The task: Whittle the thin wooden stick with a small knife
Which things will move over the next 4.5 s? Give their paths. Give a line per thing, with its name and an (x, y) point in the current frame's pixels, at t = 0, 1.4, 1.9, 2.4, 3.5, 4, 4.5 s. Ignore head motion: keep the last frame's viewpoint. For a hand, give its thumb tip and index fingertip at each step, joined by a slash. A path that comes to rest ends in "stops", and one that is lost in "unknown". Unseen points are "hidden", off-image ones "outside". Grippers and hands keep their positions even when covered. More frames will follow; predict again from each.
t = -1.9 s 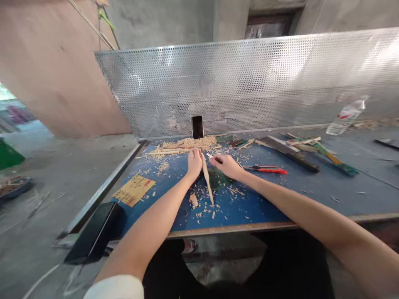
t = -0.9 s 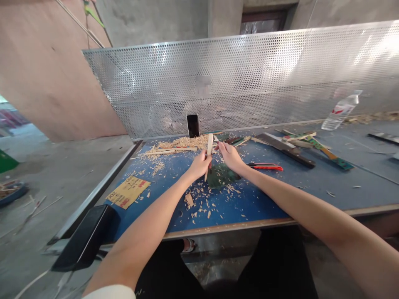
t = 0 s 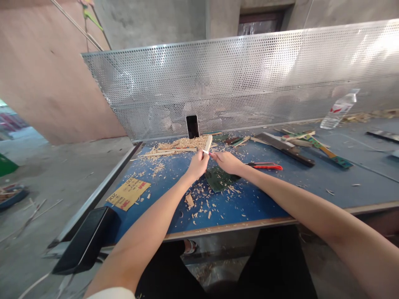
small slim carving knife: (211, 154) (218, 142) (224, 141) (214, 151) (213, 154) stops
left hand: (209, 153)/(209, 157) (213, 152)/(211, 159) (208, 157)/(207, 159) (208, 158)/(207, 156) (218, 157)/(214, 159) (213, 158)/(209, 158) (213, 157)/(209, 159)
right hand: (211, 155)/(214, 162) (221, 146)/(219, 146) (223, 141)/(224, 151) (214, 152)/(217, 159) unknown

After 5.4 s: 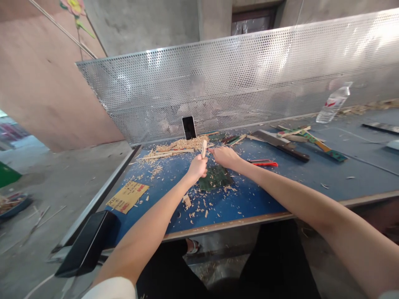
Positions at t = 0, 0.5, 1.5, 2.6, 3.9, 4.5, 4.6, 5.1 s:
small slim carving knife: (212, 149) (210, 149) (213, 151) (213, 154) (213, 148) (225, 142) (225, 141) (218, 143)
right hand: (212, 153)/(211, 152) (210, 151)/(213, 153) (215, 154)/(215, 154) (213, 153)/(218, 160) (210, 151)/(216, 154) (220, 147)/(225, 151) (221, 146)/(228, 151) (213, 147)/(214, 146)

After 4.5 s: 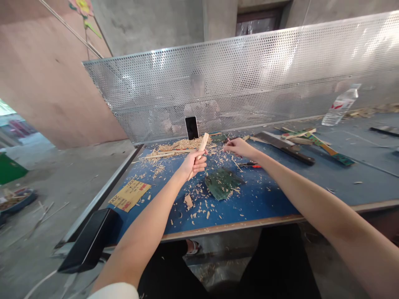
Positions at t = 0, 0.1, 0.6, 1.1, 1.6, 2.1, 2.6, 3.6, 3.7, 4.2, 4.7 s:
thin wooden stick: (199, 153) (201, 154) (203, 158) (205, 160) (196, 153) (196, 164) (197, 163) (190, 163) (192, 163) (195, 163) (195, 162)
small slim carving knife: (228, 143) (229, 141) (221, 144) (220, 147) (216, 151) (207, 158) (207, 156) (205, 169) (202, 165) (202, 158) (202, 157)
left hand: (206, 152)/(207, 154) (206, 152)/(208, 155) (205, 153)/(215, 159) (205, 154)/(216, 159) (180, 136)/(186, 144) (195, 141)/(195, 152) (197, 141)/(197, 153) (191, 140)/(191, 152) (192, 140)/(192, 152) (193, 140)/(194, 152) (195, 140)/(195, 152)
right hand: (223, 147)/(228, 151) (224, 147)/(231, 151) (216, 148)/(217, 146) (216, 146)/(218, 148) (211, 154)/(219, 157) (208, 159)/(207, 162) (207, 158)/(208, 161) (204, 170)/(206, 174) (202, 166)/(204, 170) (204, 160)/(206, 163) (205, 159)/(207, 160)

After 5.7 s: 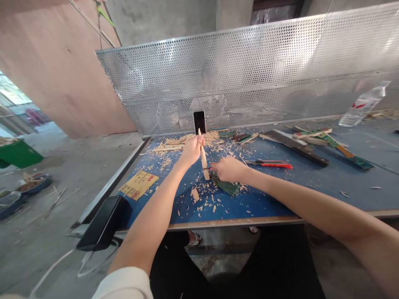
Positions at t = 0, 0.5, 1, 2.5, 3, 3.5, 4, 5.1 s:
small slim carving knife: (211, 168) (211, 159) (216, 168) (211, 165) (209, 164) (212, 167) (214, 165) (210, 165)
right hand: (214, 168)/(215, 168) (212, 160)/(215, 161) (218, 166)/(220, 169) (212, 167)/(215, 172) (210, 165)/(214, 168) (214, 169)/(215, 172) (214, 164)/(217, 166) (211, 165)/(213, 166)

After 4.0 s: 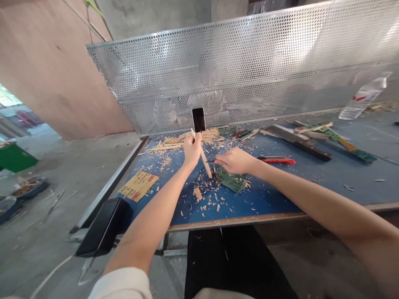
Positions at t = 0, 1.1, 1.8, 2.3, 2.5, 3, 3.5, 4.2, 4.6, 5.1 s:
small slim carving knife: (216, 162) (212, 162) (216, 171) (210, 159) (213, 169) (211, 159) (215, 159) (214, 165) stops
right hand: (216, 161)/(219, 163) (213, 162)/(215, 163) (221, 169)/(221, 171) (213, 161)/(214, 161) (214, 166)/(217, 168) (213, 162)/(214, 163) (215, 160)/(217, 163) (215, 165)/(215, 169) stops

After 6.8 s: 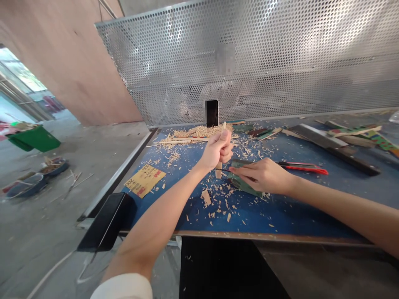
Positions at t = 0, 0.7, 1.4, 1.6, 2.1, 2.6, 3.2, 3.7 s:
small slim carving knife: (230, 171) (229, 170) (229, 171) (229, 171) (227, 170) hidden hidden (295, 146)
red utility knife: (302, 169) (302, 169) (302, 169) (302, 169) (302, 169) (302, 169) (277, 157) (235, 166)
left hand: (230, 128)/(222, 147) (224, 125)/(221, 143) (221, 121)/(220, 142) (219, 123)/(219, 142) (222, 122)/(220, 141) (216, 122)/(217, 139) (219, 122)/(217, 141) (222, 123)/(218, 142)

